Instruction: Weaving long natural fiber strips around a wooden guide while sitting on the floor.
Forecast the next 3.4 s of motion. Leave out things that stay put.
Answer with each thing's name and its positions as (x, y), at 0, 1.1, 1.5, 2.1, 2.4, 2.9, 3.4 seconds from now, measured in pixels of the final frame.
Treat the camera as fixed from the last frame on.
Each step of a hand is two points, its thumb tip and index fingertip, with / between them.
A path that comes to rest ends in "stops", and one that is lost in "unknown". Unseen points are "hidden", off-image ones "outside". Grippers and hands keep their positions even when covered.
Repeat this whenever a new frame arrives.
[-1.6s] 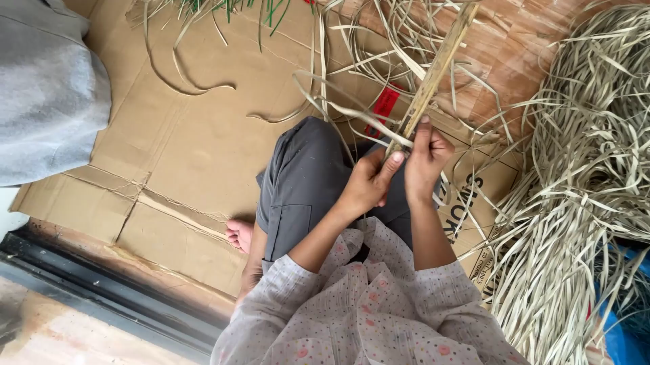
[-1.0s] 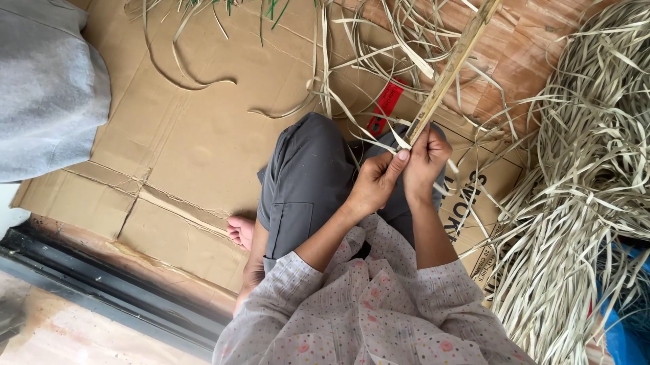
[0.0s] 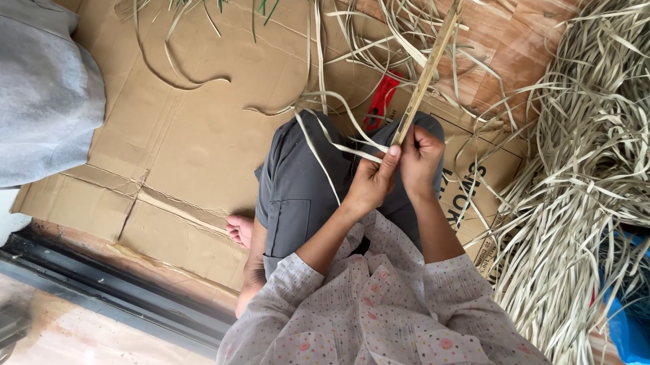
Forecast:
flat wooden stick: (427, 76) (427, 74) (439, 70) (441, 84) (400, 89) (406, 74) (409, 88)
bunch of pale fiber strips: (355, 144) (363, 119) (360, 107) (364, 144) (391, 158) (346, 133) (375, 155)
left hand: (395, 148)/(394, 178) (400, 149)/(393, 163) (400, 149)/(387, 166) (398, 156)/(388, 188) (363, 157)/(360, 197) (386, 147)/(383, 172) (376, 152)/(380, 188)
right hand: (407, 122)/(401, 151) (408, 131)/(401, 149) (410, 127)/(398, 148) (409, 127)/(408, 154) (450, 114)/(443, 144) (396, 124)/(392, 156) (428, 114)/(426, 149)

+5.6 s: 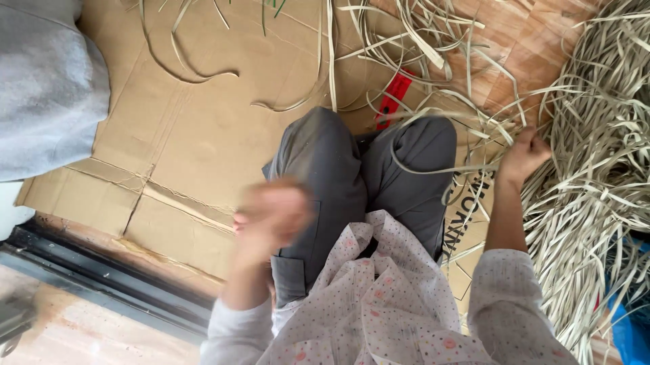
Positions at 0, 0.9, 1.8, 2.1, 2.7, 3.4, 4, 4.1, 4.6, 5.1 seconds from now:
flat wooden stick: hidden (478, 86) (133, 77) (419, 171) (458, 92) (448, 118) (330, 47) (299, 44) (291, 42) (397, 60)
bunch of pale fiber strips: (447, 118) (359, 137) (453, 113) (450, 104) (358, 135) (338, 137) (363, 126) (345, 123) (369, 43) (345, 89)
left hand: (301, 208)/(295, 218) (418, 157)/(399, 174) (245, 153)/(267, 179) (382, 206)/(360, 218) (408, 162)/(391, 188) (392, 184)/(379, 151) (326, 125)/(315, 137) (298, 119)/(289, 131) (290, 131)/(269, 118) (378, 137)/(377, 151)
right hand: (533, 126)/(521, 143) (430, 124)/(412, 151) (529, 128)/(513, 154) (548, 111)/(537, 119) (416, 123)/(406, 153) (426, 138)/(427, 158) (426, 100)/(413, 137) (429, 97)/(417, 131) (446, 65)/(443, 72) (397, 105)/(396, 118)

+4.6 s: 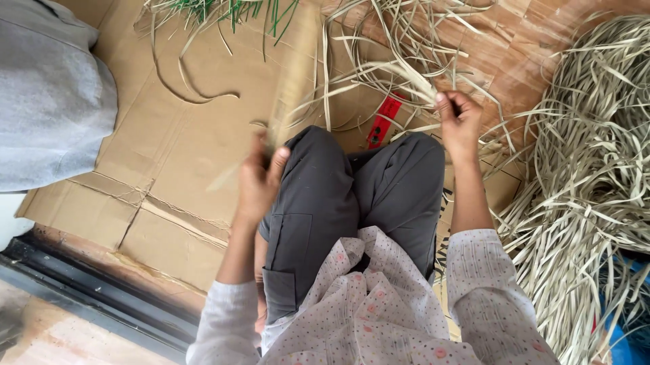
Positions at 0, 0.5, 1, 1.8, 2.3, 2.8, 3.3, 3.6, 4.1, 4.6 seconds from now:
flat wooden stick: (295, 71) (391, 89) (426, 76) (366, 125) (406, 75) (379, 102) (303, 99) (390, 115) (374, 84) (290, 75)
bunch of pale fiber strips: (366, 73) (343, 114) (337, 145) (361, 106) (328, 148) (331, 156) (383, 138) (326, 117) (330, 127) (346, 110)
left hand: (291, 151)/(271, 139) (374, 158)/(373, 172) (392, 156)/(386, 183) (358, 160)/(359, 181) (387, 143)/(387, 169) (367, 139)/(372, 169) (296, 125)/(305, 155) (379, 154)/(384, 173) (367, 124)/(370, 155) (293, 102)/(304, 131)
right hand: (437, 94)/(434, 100) (392, 129)/(391, 141) (400, 135)/(397, 163) (464, 110)/(454, 138) (397, 127)/(392, 154) (408, 124)/(406, 153) (478, 123)/(474, 147) (425, 118)/(413, 145) (398, 125)/(403, 141) (441, 136)/(445, 149)

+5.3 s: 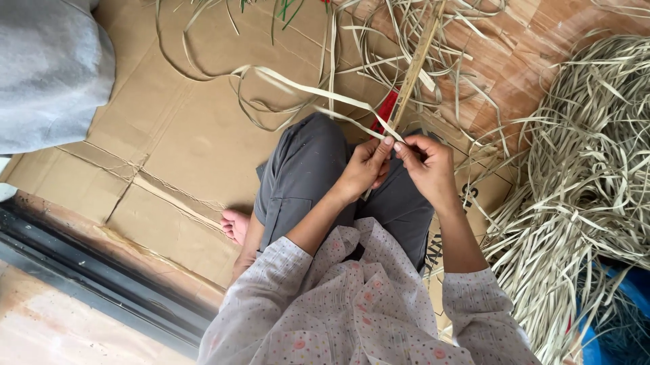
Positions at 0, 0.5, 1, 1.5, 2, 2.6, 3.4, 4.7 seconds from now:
flat wooden stick: (406, 91) (417, 93) (414, 96) (410, 100) (419, 95) (422, 98) (419, 100) (449, 82)
bunch of pale fiber strips: (320, 93) (324, 103) (355, 113) (335, 104) (330, 105) (340, 115) (337, 113) (341, 121)
left hand: (390, 136)/(391, 158) (397, 139)/(393, 162) (333, 112)/(333, 140) (397, 147)/(392, 167) (397, 147)/(387, 174) (399, 146)/(390, 172) (397, 146)/(395, 170) (406, 149)/(397, 172)
right hand: (394, 143)/(395, 146) (399, 147)/(399, 150) (456, 147)/(456, 152) (395, 152)/(392, 157) (399, 153)/(395, 152) (408, 150)/(404, 145) (412, 151)/(404, 147) (414, 145)/(409, 144)

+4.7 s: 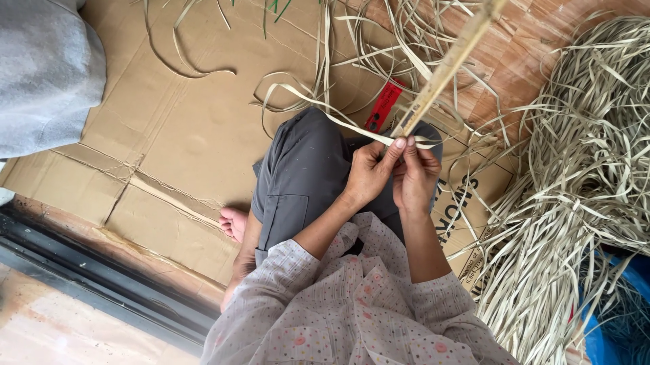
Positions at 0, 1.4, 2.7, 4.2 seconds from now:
flat wooden stick: (445, 71) (384, 71) (244, 38) (362, 74)
bunch of pale fiber strips: (335, 115) (355, 119) (362, 96) (372, 121)
left hand: (402, 141)/(394, 166) (364, 118)/(364, 154) (273, 86)/(288, 115) (349, 106)/(350, 145)
right hand: (411, 137)/(405, 137) (412, 122)/(411, 130) (488, 99)/(482, 89) (477, 122)/(469, 129)

